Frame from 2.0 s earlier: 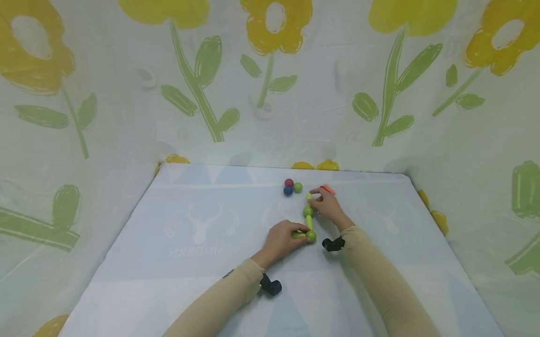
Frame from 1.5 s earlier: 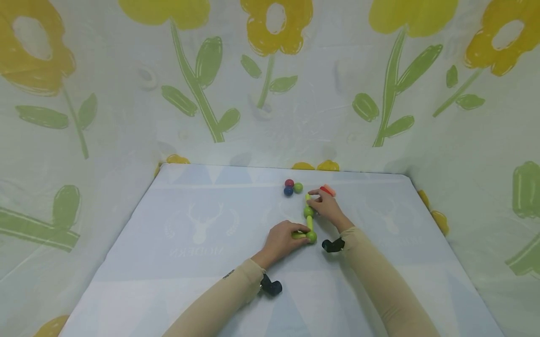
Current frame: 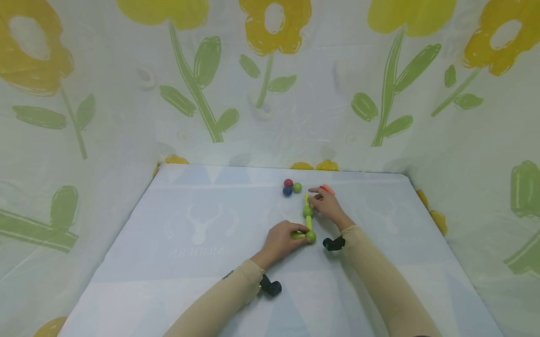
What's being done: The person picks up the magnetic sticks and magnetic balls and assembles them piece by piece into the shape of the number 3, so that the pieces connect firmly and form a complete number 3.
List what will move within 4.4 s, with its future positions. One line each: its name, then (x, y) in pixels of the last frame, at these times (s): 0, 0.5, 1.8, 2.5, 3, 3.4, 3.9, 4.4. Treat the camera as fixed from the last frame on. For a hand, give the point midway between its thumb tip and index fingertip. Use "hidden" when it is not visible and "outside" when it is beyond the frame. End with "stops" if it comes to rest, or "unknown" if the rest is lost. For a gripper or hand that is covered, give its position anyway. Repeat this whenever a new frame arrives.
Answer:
green magnetic ball: (297, 187) (297, 187) (298, 189) (306, 189) stops
right hand: (307, 195) (306, 189) (296, 188) (306, 187) (307, 189) stops

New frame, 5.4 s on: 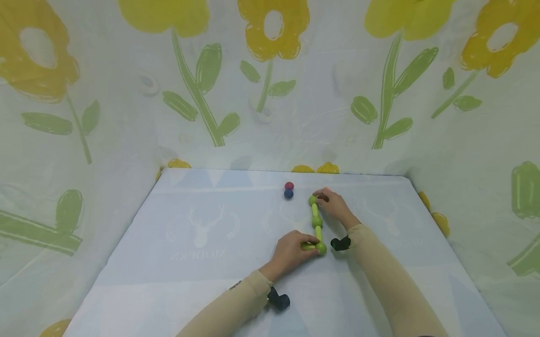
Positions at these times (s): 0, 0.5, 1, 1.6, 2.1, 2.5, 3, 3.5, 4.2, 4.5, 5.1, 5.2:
red magnetic stick: hidden (322, 191) (322, 191) (326, 193) (326, 194) (326, 196) (330, 202) (329, 202) (329, 202) (328, 197) (313, 195) (310, 196)
right hand: (314, 198) (316, 199) (317, 199) (326, 196) (326, 196) (328, 199) (330, 204) (329, 204) (329, 203) (328, 199) (313, 197) (310, 198)

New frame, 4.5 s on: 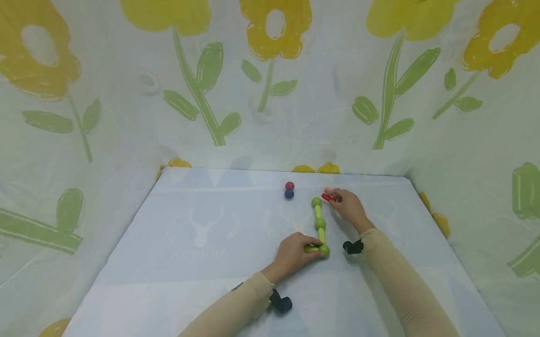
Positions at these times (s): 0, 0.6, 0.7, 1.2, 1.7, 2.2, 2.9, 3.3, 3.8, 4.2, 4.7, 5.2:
red magnetic stick: (328, 198) (314, 195) (311, 196) (303, 198) stops
right hand: (329, 199) (313, 197) (310, 198) (303, 200) (303, 202) (304, 203) (305, 203) (306, 202) (312, 200) (315, 200) stops

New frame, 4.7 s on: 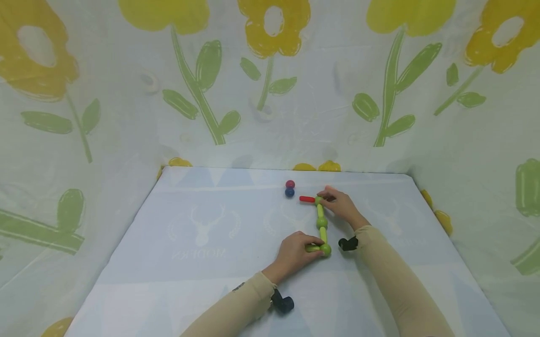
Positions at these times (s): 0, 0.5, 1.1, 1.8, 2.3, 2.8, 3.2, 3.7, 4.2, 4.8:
left hand: (323, 250) (323, 250) (316, 239) (287, 216) (280, 205) (279, 199) (283, 195) (286, 191) stops

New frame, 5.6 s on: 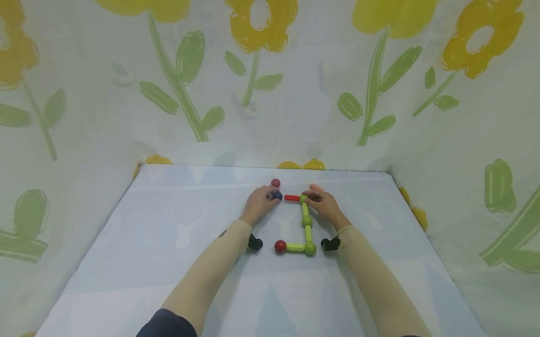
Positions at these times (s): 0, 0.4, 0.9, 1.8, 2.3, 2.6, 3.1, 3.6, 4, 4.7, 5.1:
peach magnetic stick: (313, 186) (313, 186) (313, 186) (313, 186) (313, 186) (313, 186) (313, 186) (316, 188) (316, 190) (318, 202) (319, 207)
right hand: (303, 197) (302, 197) (303, 197) (303, 197) (303, 197) (304, 197) (311, 195) (319, 192) (316, 191) (318, 203) (319, 208)

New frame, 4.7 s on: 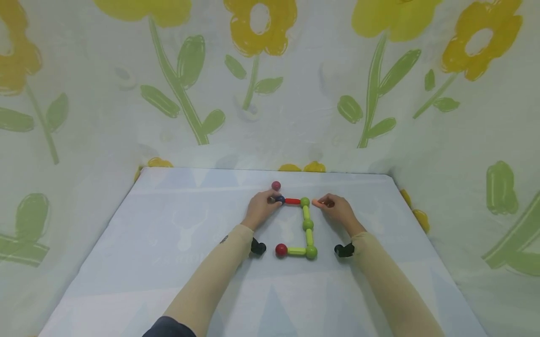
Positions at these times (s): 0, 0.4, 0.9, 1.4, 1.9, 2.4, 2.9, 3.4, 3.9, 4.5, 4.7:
peach magnetic stick: (319, 204) (319, 209) (320, 214) (320, 214) (321, 214) (316, 212) (305, 214) (294, 219) (293, 222) stops
right hand: (318, 205) (320, 210) (321, 215) (321, 215) (321, 216) (316, 214) (305, 216) (293, 221) (292, 224) stops

